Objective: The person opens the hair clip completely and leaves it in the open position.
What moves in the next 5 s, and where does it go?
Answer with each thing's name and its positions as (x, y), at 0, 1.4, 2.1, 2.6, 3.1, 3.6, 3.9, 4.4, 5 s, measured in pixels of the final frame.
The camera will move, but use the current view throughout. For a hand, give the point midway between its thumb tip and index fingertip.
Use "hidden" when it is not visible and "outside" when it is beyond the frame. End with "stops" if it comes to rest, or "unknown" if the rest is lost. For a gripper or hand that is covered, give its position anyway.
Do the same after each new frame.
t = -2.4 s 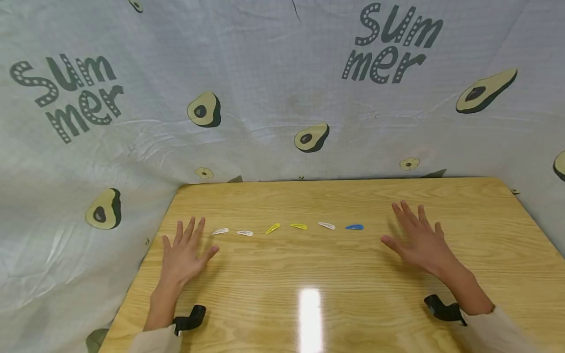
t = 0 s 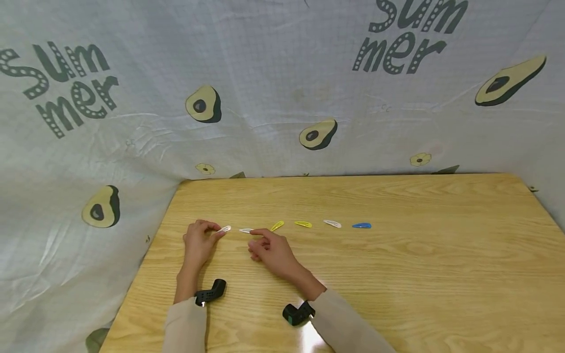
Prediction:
white snap hair clip: (224, 229) (224, 235) (238, 235) (252, 236) (268, 243) (284, 247) (292, 250) (305, 255) (320, 261)
left hand: (218, 231) (217, 235) (229, 236) (242, 238) (257, 244) (273, 247) (281, 251) (294, 256) (310, 262)
right hand: (245, 238) (224, 235) (238, 236) (250, 237) (265, 243) (281, 247) (290, 250) (303, 256) (319, 262)

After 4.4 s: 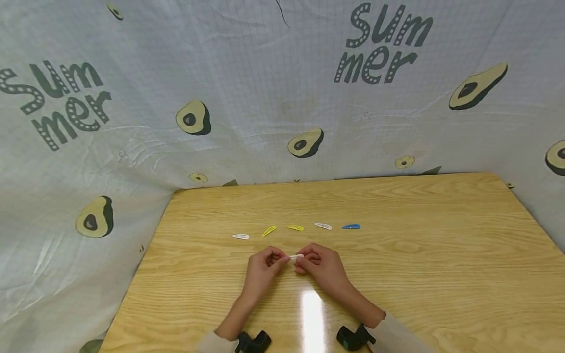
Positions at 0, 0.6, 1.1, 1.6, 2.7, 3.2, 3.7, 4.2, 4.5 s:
white snap hair clip: (295, 257) (309, 262) (320, 266) stops
left hand: (285, 258) (300, 263) (309, 268) (309, 269) (309, 270) stops
right hand: (293, 258) (308, 263) (318, 267) stops

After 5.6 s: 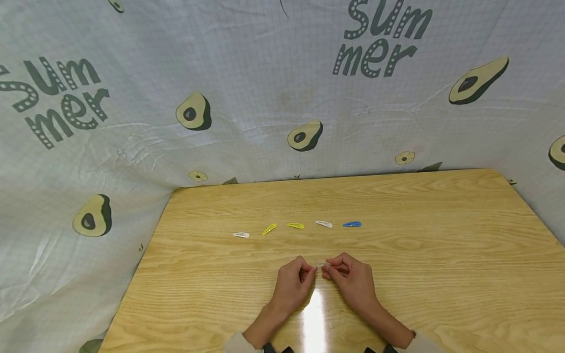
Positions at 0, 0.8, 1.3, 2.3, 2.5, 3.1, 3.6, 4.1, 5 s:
white snap hair clip: (320, 267) (318, 265) (310, 260) (263, 256) (256, 255) (239, 253) (229, 250) (218, 245) (211, 243)
left hand: (310, 271) (308, 268) (300, 262) (253, 257) (246, 257) (228, 255) (218, 253) (206, 247) (200, 244)
right hand: (321, 266) (318, 265) (310, 262) (264, 258) (258, 258) (242, 255) (232, 249) (221, 247) (213, 242)

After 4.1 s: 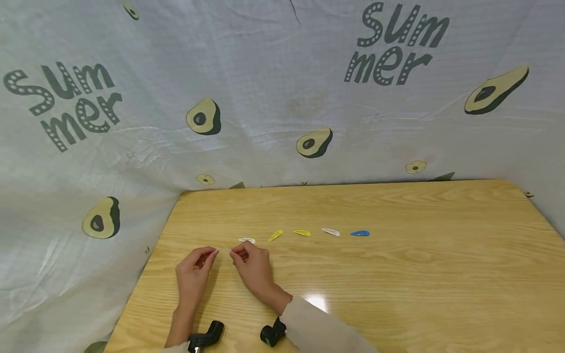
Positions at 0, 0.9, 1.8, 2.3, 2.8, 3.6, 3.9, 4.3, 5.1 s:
white snap hair clip: (224, 250) (217, 247) (214, 247) stops
left hand: (213, 251) (207, 248) (204, 248) (202, 248) (202, 247) (210, 245) (225, 244) (235, 240) (236, 241)
right hand: (227, 252) (220, 246) (217, 248) (217, 248) (218, 249) (237, 245) (243, 243) stops

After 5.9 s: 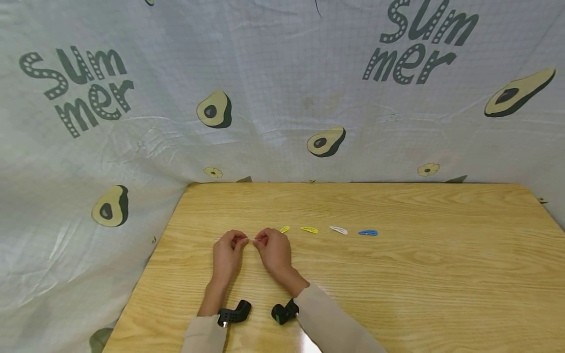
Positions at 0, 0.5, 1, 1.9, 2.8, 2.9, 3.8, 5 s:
white snap hair clip: (252, 240) (253, 246) (269, 252) (309, 265) (337, 269) stops
left hand: (243, 238) (245, 245) (257, 253) (298, 264) (324, 270) stops
right hand: (251, 240) (255, 245) (267, 251) (309, 266) (337, 269) stops

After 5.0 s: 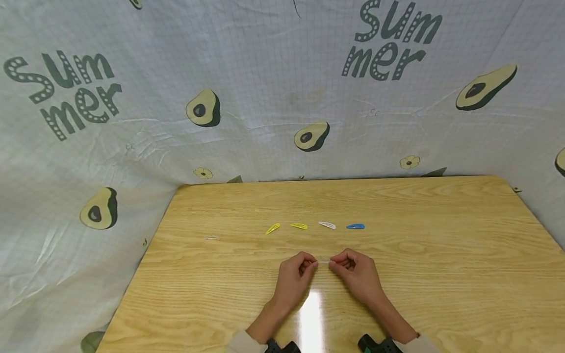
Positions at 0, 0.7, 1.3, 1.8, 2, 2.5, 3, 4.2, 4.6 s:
white snap hair clip: (324, 262) (322, 260) (300, 255) (285, 248) (279, 248) (260, 242) (252, 238) (243, 234) (242, 234)
left hand: (314, 263) (311, 263) (291, 256) (274, 251) (267, 249) (249, 244) (242, 240) (233, 237) (232, 237)
right hand: (326, 262) (323, 262) (302, 254) (288, 249) (282, 247) (263, 242) (255, 236) (247, 234) (245, 233)

